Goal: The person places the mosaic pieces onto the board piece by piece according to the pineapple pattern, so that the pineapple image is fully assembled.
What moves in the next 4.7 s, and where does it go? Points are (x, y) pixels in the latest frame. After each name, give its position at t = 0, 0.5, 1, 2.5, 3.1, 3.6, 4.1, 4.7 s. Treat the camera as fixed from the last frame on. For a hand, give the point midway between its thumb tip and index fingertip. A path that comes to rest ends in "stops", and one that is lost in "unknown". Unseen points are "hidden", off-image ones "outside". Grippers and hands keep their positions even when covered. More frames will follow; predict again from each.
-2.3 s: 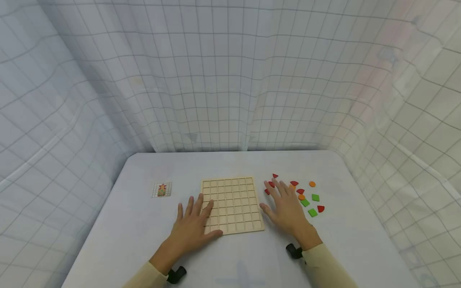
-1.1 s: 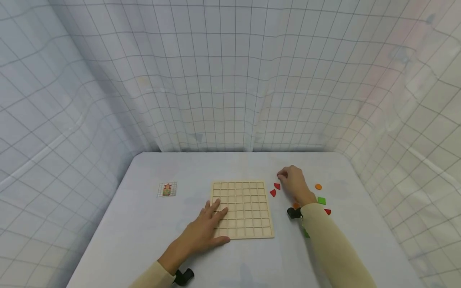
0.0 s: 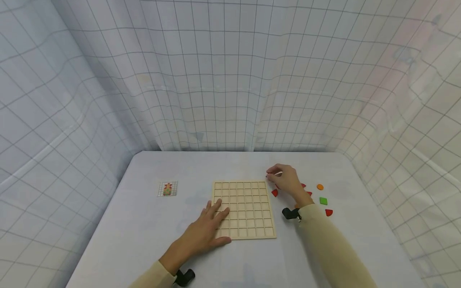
red triangle tile: (269, 175) (244, 186) (239, 191) stops
orange square tile: (299, 191) (299, 191) (299, 191) hidden (299, 192) (297, 190) (286, 185) (255, 189)
right hand: (259, 175) (238, 183) (232, 188) (279, 187) (289, 191) (286, 190) (275, 183) (247, 188)

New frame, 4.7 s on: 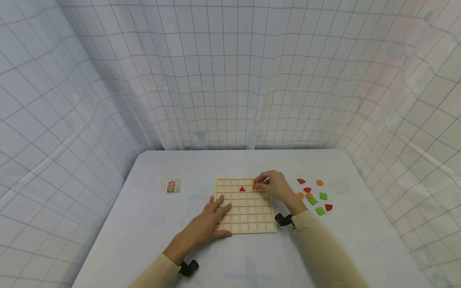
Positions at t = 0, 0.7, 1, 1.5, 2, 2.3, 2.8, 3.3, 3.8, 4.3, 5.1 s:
orange square tile: (256, 186) (243, 193) stops
right hand: (248, 185) (235, 190) (235, 191) (235, 195) (236, 197) (240, 196) (255, 187) (269, 180) stops

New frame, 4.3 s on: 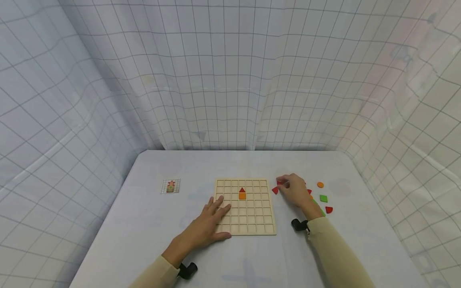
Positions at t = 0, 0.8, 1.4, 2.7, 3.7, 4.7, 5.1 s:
red quarter-circle tile: (279, 182) (278, 181) (266, 188) (252, 194) stops
right hand: (270, 183) (267, 181) (257, 188) (244, 192) (242, 194) (262, 184) (278, 181)

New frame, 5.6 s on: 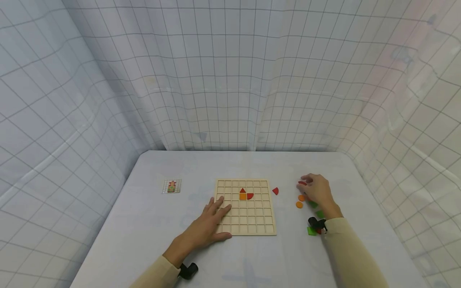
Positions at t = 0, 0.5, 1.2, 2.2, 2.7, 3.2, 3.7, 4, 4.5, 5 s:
red quarter-circle tile: (303, 182) (301, 183) (299, 179) (275, 184) (261, 187) (245, 193) (237, 195) stops
right hand: (292, 182) (292, 184) (289, 180) (265, 184) (251, 189) (236, 194) (228, 197) stops

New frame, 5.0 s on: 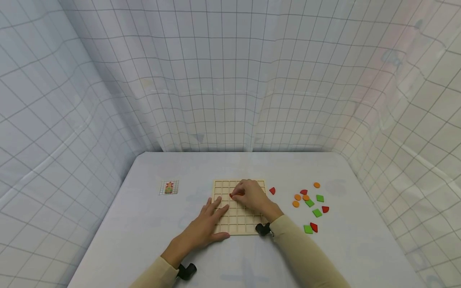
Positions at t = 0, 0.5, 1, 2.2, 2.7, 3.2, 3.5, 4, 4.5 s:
orange round tile: (297, 197) (297, 197) (297, 197) (297, 197) (297, 196) (297, 195) (294, 194) (283, 195) (269, 198)
right hand: (225, 197) (227, 196) (241, 194) (286, 197) (288, 197) (287, 196) (284, 194) (275, 194) (260, 198)

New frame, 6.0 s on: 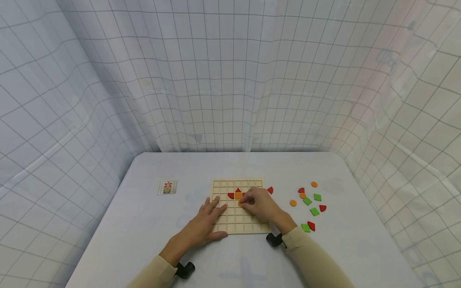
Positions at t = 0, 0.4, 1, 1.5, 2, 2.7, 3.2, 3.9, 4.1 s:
right hand: (233, 205) (231, 204) (231, 204) (240, 199) (252, 192) (261, 189) stops

